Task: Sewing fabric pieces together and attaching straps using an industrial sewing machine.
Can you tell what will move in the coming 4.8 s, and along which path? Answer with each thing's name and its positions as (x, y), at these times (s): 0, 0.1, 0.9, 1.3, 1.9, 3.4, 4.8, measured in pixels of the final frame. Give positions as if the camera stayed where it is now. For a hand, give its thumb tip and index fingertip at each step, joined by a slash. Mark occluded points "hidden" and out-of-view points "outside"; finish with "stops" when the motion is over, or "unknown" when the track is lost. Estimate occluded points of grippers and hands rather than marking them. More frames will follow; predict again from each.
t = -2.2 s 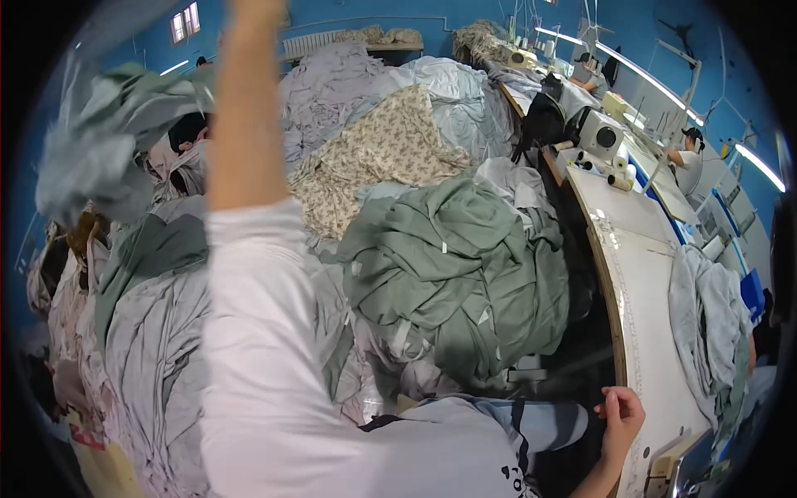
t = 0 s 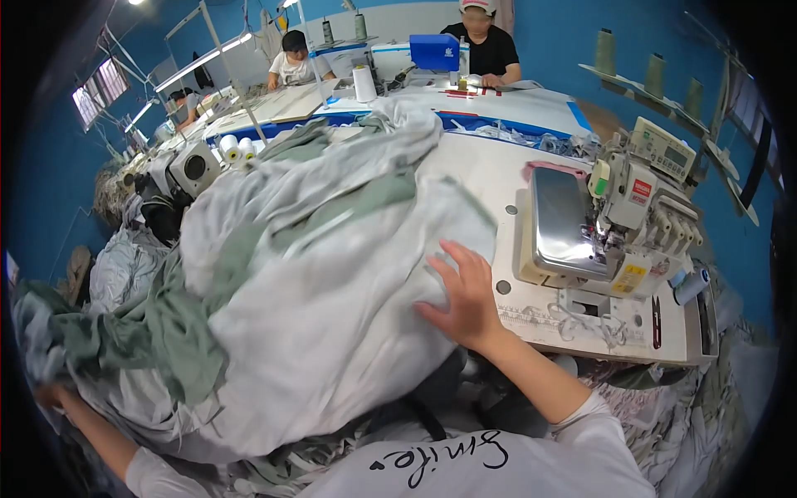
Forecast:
large grey and green fabric cover with straps: (293, 286) (283, 286) (241, 283) (283, 291) (389, 336) (363, 354) (393, 292)
right hand: (428, 298)/(438, 265) (402, 290)/(415, 237) (340, 326)/(336, 319) (404, 323)/(373, 294) (353, 374)/(351, 344) (355, 396)/(357, 371) (509, 396)/(515, 379)

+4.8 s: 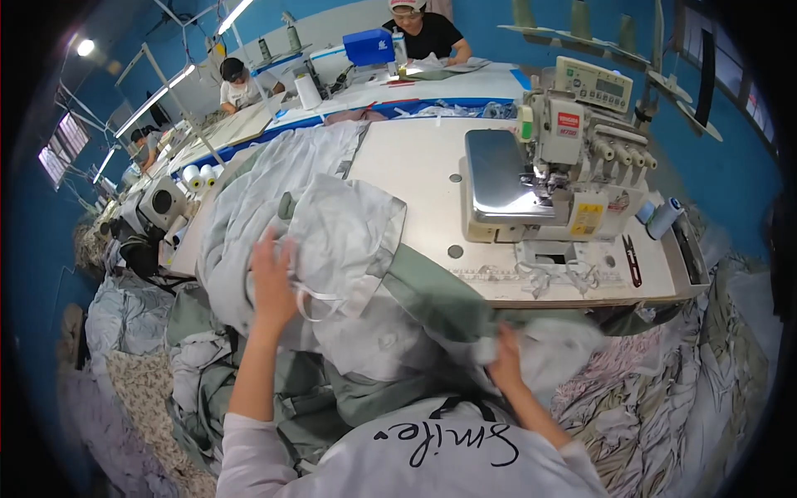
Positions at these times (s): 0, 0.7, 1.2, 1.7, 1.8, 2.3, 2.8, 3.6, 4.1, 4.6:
large grey and green fabric cover with straps: (342, 274) (407, 264) (390, 355) (371, 363) (388, 358) (456, 353) (483, 324) (454, 258) (464, 263) (475, 256)
left hand: (310, 274)/(296, 235) (467, 28)/(465, 38) (483, 386)/(507, 335) (186, 282)/(180, 277) (155, 290)/(147, 289) (414, 359)/(411, 345) (337, 317)/(329, 305) (503, 201)/(498, 201) (517, 209)/(522, 203) (523, 200)/(526, 193)
right hand: (497, 364)/(499, 346) (450, 288)/(509, 175) (613, 356)/(604, 358) (613, 381)/(619, 368) (635, 366)/(641, 353) (601, 401)/(601, 367) (623, 328)/(626, 305) (538, 222)/(541, 209) (544, 217)/(552, 217) (550, 206)/(557, 210)

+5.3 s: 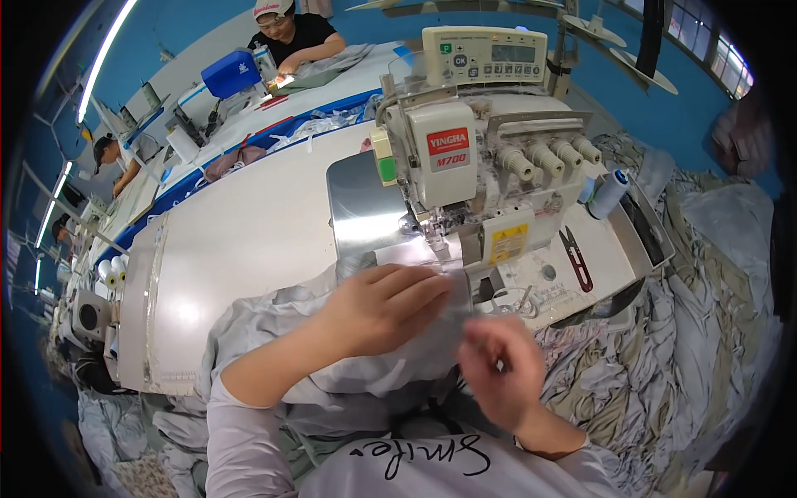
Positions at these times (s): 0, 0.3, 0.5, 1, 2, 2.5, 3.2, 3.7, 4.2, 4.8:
large grey and green fabric cover with straps: (367, 367) (370, 369) (371, 366) (373, 324) (350, 303) (342, 299) (333, 255) (345, 303) (353, 286) (315, 297)
left hand: (427, 310)/(450, 292) (396, 320)/(428, 295) (390, 313)/(422, 292) (364, 252)/(374, 220) (238, 293)/(243, 290) (199, 195)/(211, 191) (217, 158)/(220, 125) (222, 239)/(222, 221) (287, 283)/(254, 232) (156, 235)/(158, 231)
right hand: (461, 358)/(462, 331) (445, 315)/(447, 304) (450, 304)/(448, 308) (445, 297)/(454, 310) (449, 297)/(457, 307) (448, 299)/(462, 309) (449, 300)/(454, 307) (448, 297)/(451, 304) (453, 297)/(458, 302) (449, 299)/(450, 302)

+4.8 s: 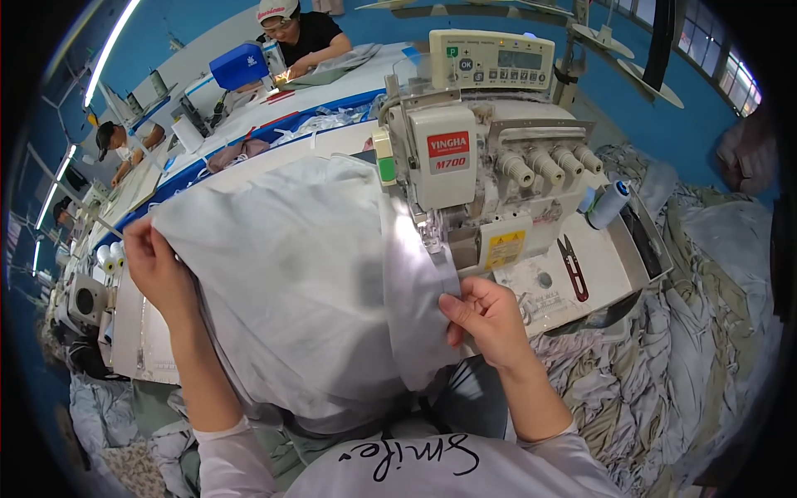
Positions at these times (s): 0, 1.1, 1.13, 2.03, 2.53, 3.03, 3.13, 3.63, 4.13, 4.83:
large grey and green fabric cover with straps: (311, 293) (307, 261) (316, 262) (320, 284) (308, 263) (294, 226) (295, 224) (340, 288) (342, 322) (350, 303)
left hand: (157, 223)/(159, 219) (183, 106)/(179, 86) (220, 164)/(207, 121) (164, 156)/(167, 151) (160, 81)/(160, 79) (163, 14)/(162, 13) (165, 10)/(165, 9) (323, 337)/(310, 290) (260, 328)/(264, 325) (231, 250)/(233, 247)
right hand: (444, 302)/(445, 304) (443, 302)/(454, 312) (446, 301)/(457, 310) (446, 302)/(447, 303) (448, 301)/(454, 311) (443, 307)/(445, 306) (443, 309)/(443, 305) (449, 305)/(446, 307) (567, 302)/(586, 281) (443, 303)/(455, 309)

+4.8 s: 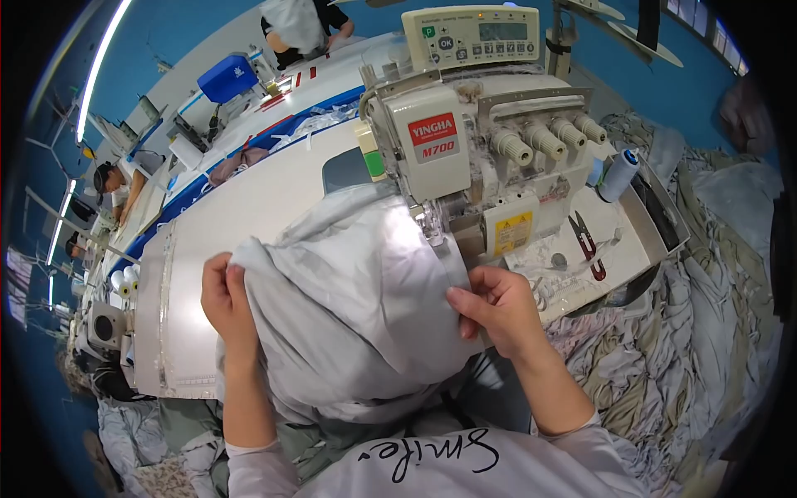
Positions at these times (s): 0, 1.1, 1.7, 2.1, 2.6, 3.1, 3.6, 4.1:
large grey and green fabric cover with straps: (355, 305) (306, 248) (294, 232) (350, 253) (313, 251) (281, 249) (282, 247) (285, 243)
left hand: (232, 264)/(234, 261) (172, 69)/(173, 72) (159, 30)/(153, 35) (284, 206)/(279, 179) (249, 186)/(246, 170) (428, 318)/(455, 290) (411, 294)/(428, 281) (407, 308)/(429, 277)
right hand: (450, 296)/(464, 302) (449, 300)/(473, 307) (450, 303)/(465, 308) (454, 297)/(466, 306) (451, 295)/(465, 303) (452, 335)/(460, 329) (471, 300)/(457, 283) (452, 300)/(458, 273)

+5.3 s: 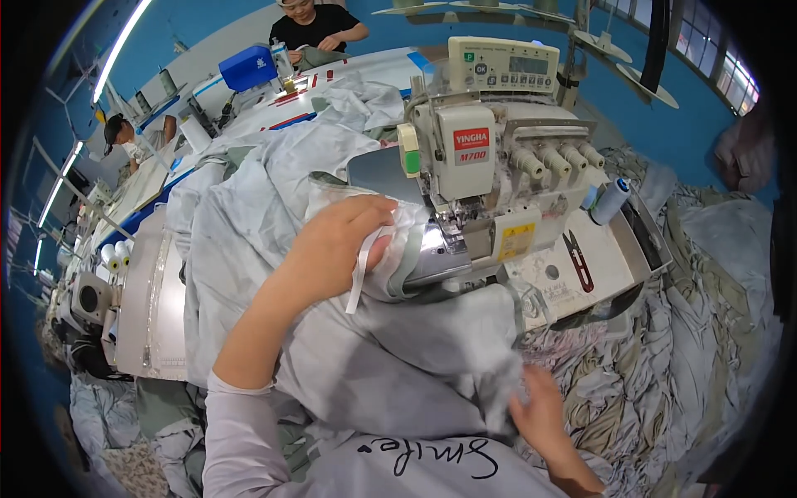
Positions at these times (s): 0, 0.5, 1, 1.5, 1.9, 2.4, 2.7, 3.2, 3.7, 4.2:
large grey and green fabric cover with straps: (324, 293) (294, 265) (299, 245) (299, 243) (302, 244) (328, 257) (335, 265) (341, 259) (343, 263) (338, 247)
left hand: (381, 240)/(387, 227) (382, 294)/(396, 275) (408, 293)/(430, 263) (425, 286)/(447, 253) (415, 280)/(432, 242) (314, 380)/(316, 363) (295, 382)/(285, 382) (264, 365)/(242, 382) (248, 330)/(244, 347) (203, 215)/(203, 238)
right hand: (511, 401)/(520, 379) (430, 442)/(443, 434) (432, 338)/(434, 338) (458, 309)/(455, 308) (455, 302)/(451, 300) (457, 292)/(451, 293) (456, 289)/(453, 293) (456, 289)/(456, 296) stops

